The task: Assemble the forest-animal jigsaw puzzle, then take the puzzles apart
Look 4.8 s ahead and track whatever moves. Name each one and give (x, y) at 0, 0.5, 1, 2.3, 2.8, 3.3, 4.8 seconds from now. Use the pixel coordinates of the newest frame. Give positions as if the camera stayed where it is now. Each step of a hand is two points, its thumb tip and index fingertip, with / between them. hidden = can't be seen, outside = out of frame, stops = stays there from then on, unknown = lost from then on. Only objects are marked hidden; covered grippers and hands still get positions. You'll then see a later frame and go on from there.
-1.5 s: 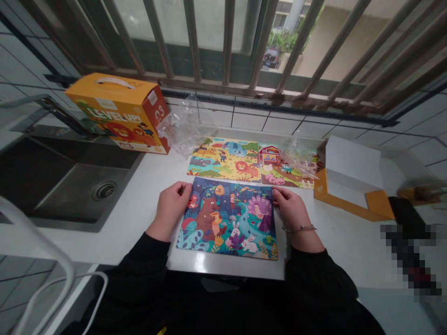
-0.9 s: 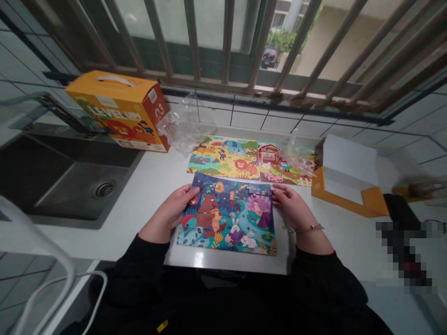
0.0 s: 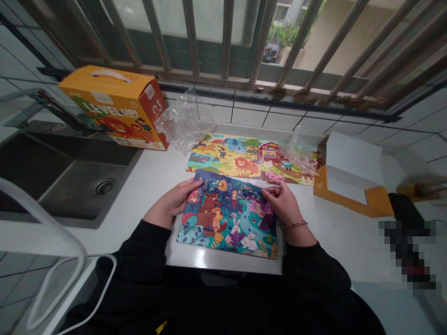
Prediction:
forest-animal jigsaw puzzle: (229, 214) (230, 216) (226, 224) (236, 218) (238, 205) (235, 212) (239, 212)
left hand: (206, 184)/(212, 181) (210, 192)/(214, 184) (203, 202)/(208, 197) (215, 198)/(217, 184) (214, 183)/(217, 177) (210, 187)/(205, 181) (231, 186)/(233, 185)
right hand: (261, 190)/(268, 184) (259, 191)/(262, 187) (272, 204)/(274, 199) (267, 199)/(268, 190) (279, 189)/(280, 182) (272, 194)/(278, 187) (255, 184)/(258, 181)

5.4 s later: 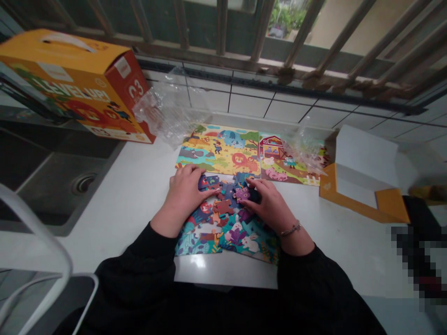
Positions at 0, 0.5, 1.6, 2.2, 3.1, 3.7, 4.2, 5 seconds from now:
forest-animal jigsaw puzzle: (228, 219) (229, 218) (213, 248) stops
stack of jigsaw pieces: (244, 194) (262, 187) (238, 194) (228, 204) (223, 196) (229, 188) (228, 189) (219, 201)
left hand: (216, 190)/(206, 173) (218, 192)/(213, 180) (223, 203)/(237, 184) (204, 191)/(199, 187) (204, 191)/(202, 184) (216, 193)/(212, 188) (217, 198)/(221, 192) (199, 215)/(201, 203)
right hand: (242, 201)/(242, 180) (256, 190)/(258, 190) (238, 197)/(238, 192) (226, 217)/(222, 202) (217, 202)/(221, 193) (221, 191)/(230, 181) (220, 193)/(226, 178) (217, 206)/(218, 199)

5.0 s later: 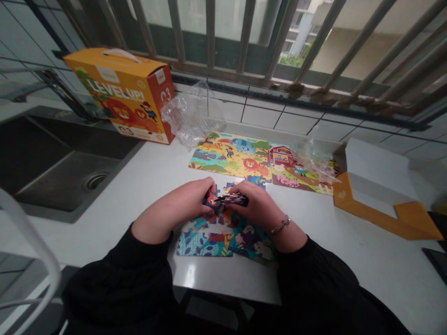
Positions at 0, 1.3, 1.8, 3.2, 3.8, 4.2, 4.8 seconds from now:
stack of jigsaw pieces: (230, 199) (240, 190) (233, 198) (237, 193) (238, 193) (238, 193) (234, 197)
left hand: (210, 213)/(212, 200) (218, 175)/(214, 170) (220, 175)/(214, 169) (214, 171)/(212, 175) (220, 172)/(220, 184) (224, 179)/(221, 171) (217, 168)/(212, 168)
right hand: (228, 205)/(230, 197) (232, 193)/(238, 187) (224, 207)/(226, 199) (231, 196)/(235, 183) (233, 198)/(236, 182) (234, 197)/(234, 183) (230, 199)/(231, 195)

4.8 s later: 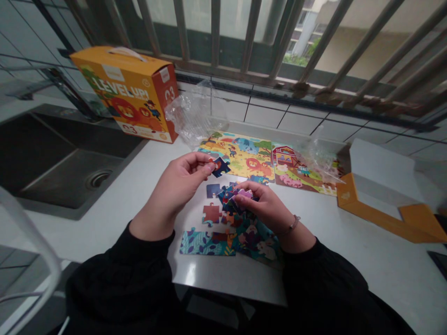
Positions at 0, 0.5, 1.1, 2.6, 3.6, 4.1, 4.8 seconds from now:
stack of jigsaw pieces: (237, 196) (235, 194) (234, 197) (233, 191) (234, 189) (248, 186) (237, 196)
left hand: (222, 167)/(216, 167) (229, 196)/(234, 190) (227, 196)/(233, 193) (220, 198)/(223, 199) (222, 193)/(229, 190) (218, 183)/(219, 176) (219, 192)/(223, 192)
right hand: (234, 198)/(234, 194) (229, 205)/(236, 190) (228, 206)/(231, 195) (250, 194)/(251, 192) (239, 197)/(239, 190) (241, 191)/(245, 185) (235, 206)/(232, 192)

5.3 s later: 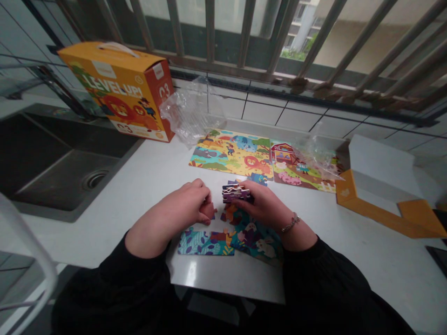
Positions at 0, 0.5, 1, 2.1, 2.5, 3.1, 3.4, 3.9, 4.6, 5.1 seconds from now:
stack of jigsaw pieces: (236, 193) (230, 198) (235, 192) (234, 197) (232, 205) (242, 198) (230, 195) (242, 184) (234, 197) (229, 199)
strip of teal leaf-pattern jigsaw pieces: (206, 243) (206, 243) (215, 240) (200, 190) (205, 201) (214, 194) (216, 194) hidden hidden hidden
left hand: (206, 219)/(206, 208) (214, 201)/(223, 193) (198, 248)/(206, 237) (204, 198)/(200, 196) (215, 207)/(219, 206) (213, 199)/(211, 197) (215, 201)/(219, 200) (197, 227)/(202, 204) (204, 210)/(209, 204) (212, 202)/(224, 198)
right hand: (233, 202)/(232, 196) (231, 208)/(229, 204) (232, 199)/(233, 194) (234, 210)/(228, 182) (232, 216)/(226, 199) (245, 204)/(236, 198) (232, 207)/(229, 188) (237, 190)/(239, 187) (232, 213)/(232, 197) (228, 212)/(232, 193)

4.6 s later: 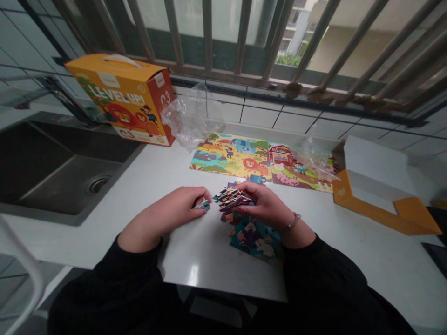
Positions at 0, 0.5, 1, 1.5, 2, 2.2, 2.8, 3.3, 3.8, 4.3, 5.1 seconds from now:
stack of jigsaw pieces: (234, 198) (229, 200) (229, 202) (218, 199) (219, 202) (217, 200) (217, 198) (216, 199) (216, 199) (225, 206) (233, 215)
left hand: (205, 211)/(210, 206) (213, 203)/(224, 199) (227, 218)/(228, 200) (217, 211)/(222, 198) (215, 210)/(221, 206) (217, 207)/(220, 202) (217, 205)/(217, 202) (217, 205)/(217, 202) (217, 205)/(217, 202) (228, 215)/(227, 209) (231, 224)/(234, 218)
right hand: (232, 213)/(231, 198) (228, 213)/(232, 194) (225, 218)/(231, 194) (229, 206)/(228, 194) (230, 206)/(226, 200) (244, 190)/(241, 188) (251, 197)/(260, 190) (263, 209)/(262, 199) (263, 216)/(267, 210) (255, 185)/(259, 176) (256, 182)/(265, 186)

